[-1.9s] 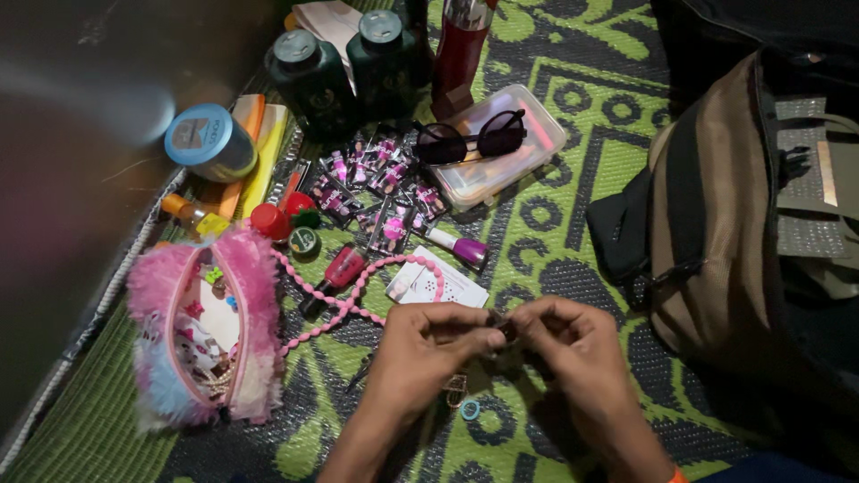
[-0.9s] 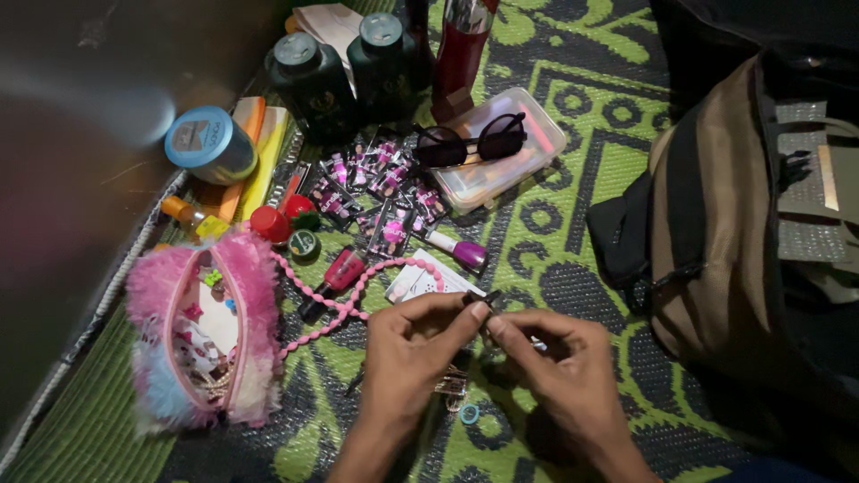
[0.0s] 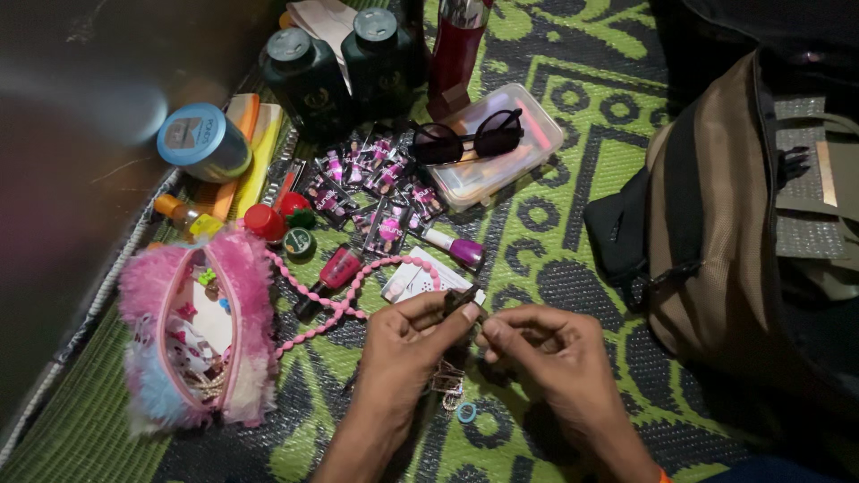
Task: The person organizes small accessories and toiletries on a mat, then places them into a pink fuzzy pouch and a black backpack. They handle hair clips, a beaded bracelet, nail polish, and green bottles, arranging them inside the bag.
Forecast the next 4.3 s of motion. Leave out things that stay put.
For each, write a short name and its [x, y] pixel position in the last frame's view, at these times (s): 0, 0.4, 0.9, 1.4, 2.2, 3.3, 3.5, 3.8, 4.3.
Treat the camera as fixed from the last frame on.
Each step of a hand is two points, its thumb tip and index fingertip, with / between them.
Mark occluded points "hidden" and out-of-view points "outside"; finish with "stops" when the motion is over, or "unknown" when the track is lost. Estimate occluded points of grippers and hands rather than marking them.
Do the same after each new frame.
pink fuzzy pouch: [199, 330] [199, 330] [199, 330] [199, 330] [194, 332] [176, 345] [186, 339] [183, 339] [202, 344]
left hand: [469, 315]/[473, 302] [477, 319]/[477, 303] [461, 303]/[465, 291] [445, 294]/[448, 283] [190, 339]/[151, 356] [124, 348]/[98, 364] [148, 348]/[120, 360] [164, 351]/[132, 358] [379, 365]/[366, 325]
right hand: [497, 334]/[487, 320] [500, 329]/[490, 319] [509, 322]/[502, 304] [509, 332]/[501, 327] [463, 306]/[457, 305] [216, 388]/[251, 368] [231, 395]/[256, 369] [221, 391]/[235, 383] [426, 364]/[463, 341]

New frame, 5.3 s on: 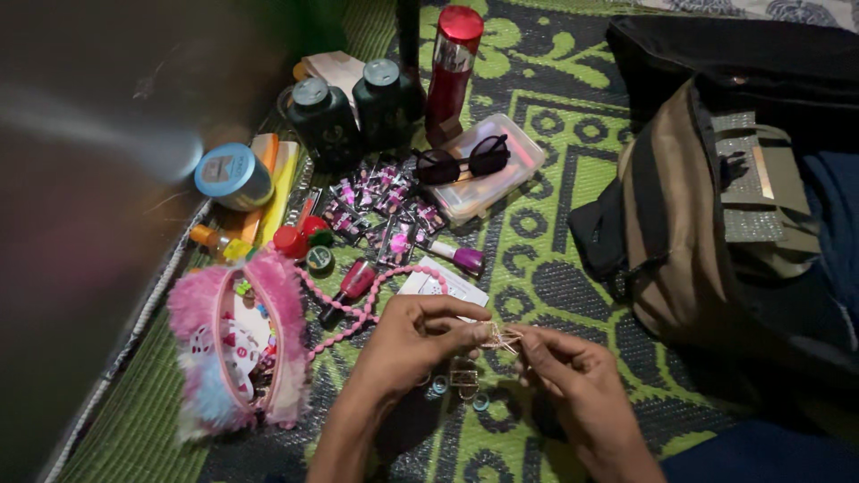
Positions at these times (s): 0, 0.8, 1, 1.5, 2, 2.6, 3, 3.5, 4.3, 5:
pink fuzzy pouch: [240, 345] [240, 345] [240, 345] [235, 341] [221, 350] stops
triangular gold hair clip: [501, 339] [502, 350] [502, 348] [461, 328] [396, 330] [428, 328] [439, 333] [450, 320] [448, 320] [439, 314]
left hand: [483, 333]/[488, 316] [493, 335]/[496, 325] [491, 337]/[491, 331] [254, 302]/[216, 286] [359, 331]/[366, 316] [392, 328]/[395, 319] [411, 323]/[421, 315] [404, 331]/[417, 303] [403, 332]/[409, 309] [398, 310]/[408, 294]
right hand: [528, 336]/[508, 331] [519, 343]/[507, 331] [519, 339]/[500, 329] [459, 344]/[452, 331] [397, 323]/[381, 317] [435, 323]/[431, 322] [448, 328]/[444, 327] [467, 316]/[456, 320] [467, 319]/[462, 318] [457, 332]/[451, 329]

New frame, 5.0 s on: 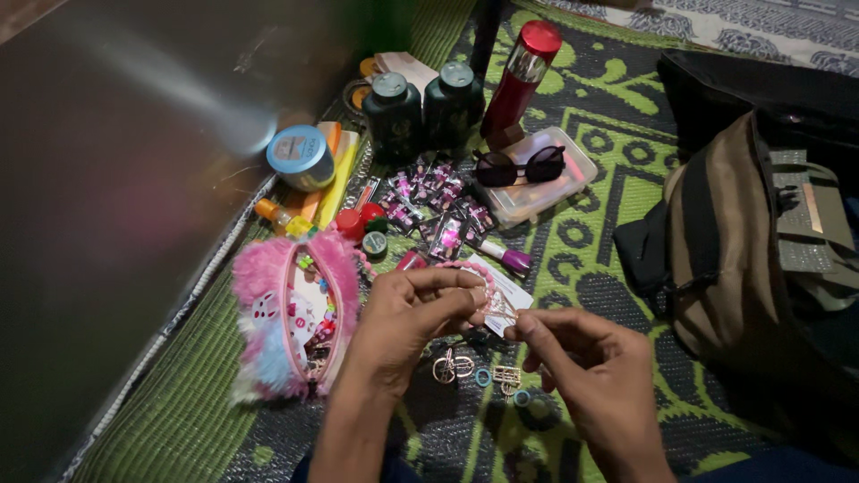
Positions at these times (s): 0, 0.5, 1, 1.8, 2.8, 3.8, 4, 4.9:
triangular gold hair clip: [499, 310] [507, 309] [516, 305] [521, 299] [521, 306] [539, 321] stops
left hand: [478, 297]/[482, 284] [483, 299]/[489, 278] [494, 301]/[499, 284] [496, 299]/[498, 280] [505, 302]/[509, 286] [497, 311]/[512, 290] [483, 309]/[512, 287] [484, 311]/[514, 289]
right hand: [529, 325]/[519, 322] [545, 324]/[539, 314] [541, 332]/[544, 312] [547, 328]/[553, 307] [541, 325]/[536, 321] [569, 321]/[553, 332] [568, 323]/[551, 335] [558, 329]/[559, 308]

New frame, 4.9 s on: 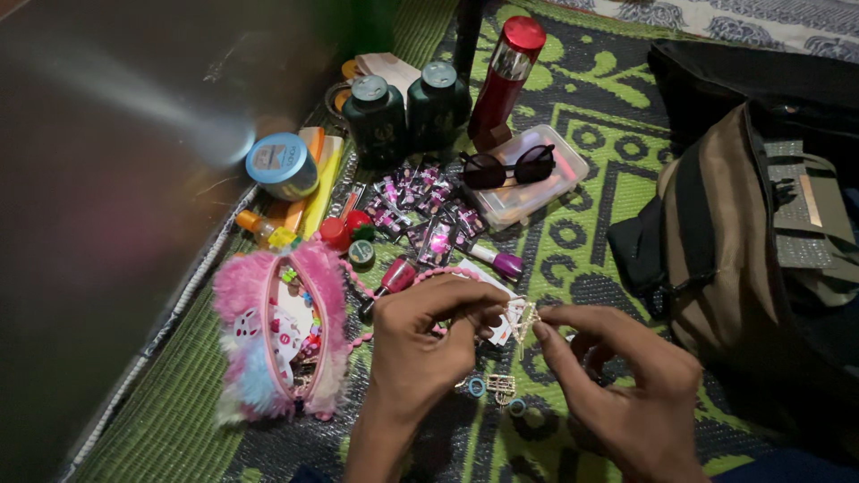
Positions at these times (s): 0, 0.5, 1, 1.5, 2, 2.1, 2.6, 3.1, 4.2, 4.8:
pink fuzzy pouch: [281, 333] [281, 333] [281, 333] [281, 333] [281, 333] [281, 333] [281, 333] [281, 333] [244, 340] [264, 337]
triangular gold hair clip: [521, 319] [525, 317] [539, 318] [530, 337] [537, 346] [536, 346] [550, 366] [498, 322] hidden hidden
left hand: [469, 316]/[499, 293] [520, 325]/[527, 293] [512, 322]/[524, 294] [508, 327]/[513, 328] [510, 342]/[515, 343] [508, 341]/[516, 332] [517, 356]/[530, 331] [498, 320]/[501, 309] [256, 348]/[213, 340] [264, 342]/[223, 330]
right hand: [546, 332]/[546, 310] [555, 332]/[556, 310] [559, 324]/[552, 317] [558, 346]/[551, 340] [565, 355]/[554, 354] [565, 353]/[557, 351] [572, 371]/[550, 369] [522, 348]/[514, 329] [278, 359]/[281, 331] [337, 338]/[329, 330]

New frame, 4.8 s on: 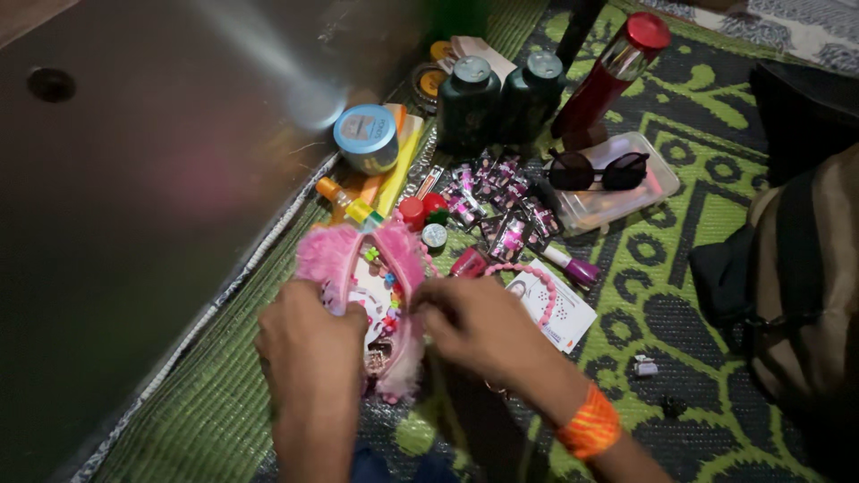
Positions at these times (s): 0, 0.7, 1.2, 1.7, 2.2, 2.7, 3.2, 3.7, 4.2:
rectangular gold hair clip: [565, 393] [563, 387] [554, 378] [579, 359] [611, 357] [617, 346] [613, 345] [621, 363] [634, 367]
round gold hair clip: hidden [528, 379] [550, 374] [580, 361] [618, 363] [616, 348] [613, 339] [632, 384] [648, 389]
left hand: [357, 310]/[319, 292] [517, 372]/[516, 346] [553, 394]/[548, 353] [576, 359]/[569, 344] [622, 381]/[615, 342] [613, 362]/[607, 349] [616, 354]/[607, 339] [616, 378]/[625, 353] [641, 387]/[650, 356]
right hand: [431, 318]/[420, 310] [560, 403]/[580, 393] [558, 398]/[569, 354] [606, 365]/[607, 355] [644, 355]/[647, 342] [649, 358]/[653, 350] [641, 367]/[643, 348] [653, 352]/[636, 340] [657, 350]/[637, 354]

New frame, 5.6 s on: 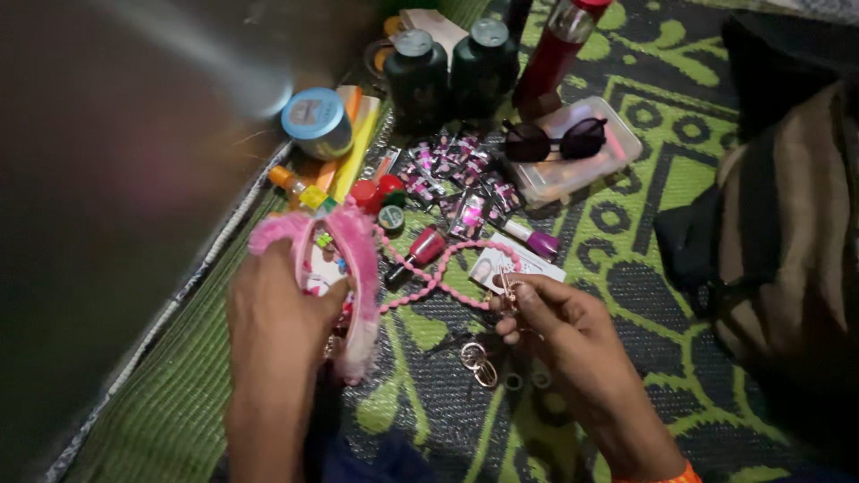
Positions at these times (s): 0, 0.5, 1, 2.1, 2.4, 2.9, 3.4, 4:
rectangular gold hair clip: [507, 287] [333, 321] [323, 340] hidden hidden hidden hidden hidden
left hand: [349, 285]/[295, 257] [307, 294]/[267, 303] [301, 294]/[265, 301] [321, 286]/[287, 275] [349, 270]/[330, 268] [482, 341]/[471, 307] [526, 314]/[522, 293] [517, 335]/[502, 309]
right hand: [523, 287]/[500, 287] [341, 296]/[345, 287] [324, 298]/[327, 278] [346, 323]/[350, 305] [478, 296]/[483, 286] [503, 352]/[505, 337] [571, 323]/[565, 307] [585, 335]/[583, 320]

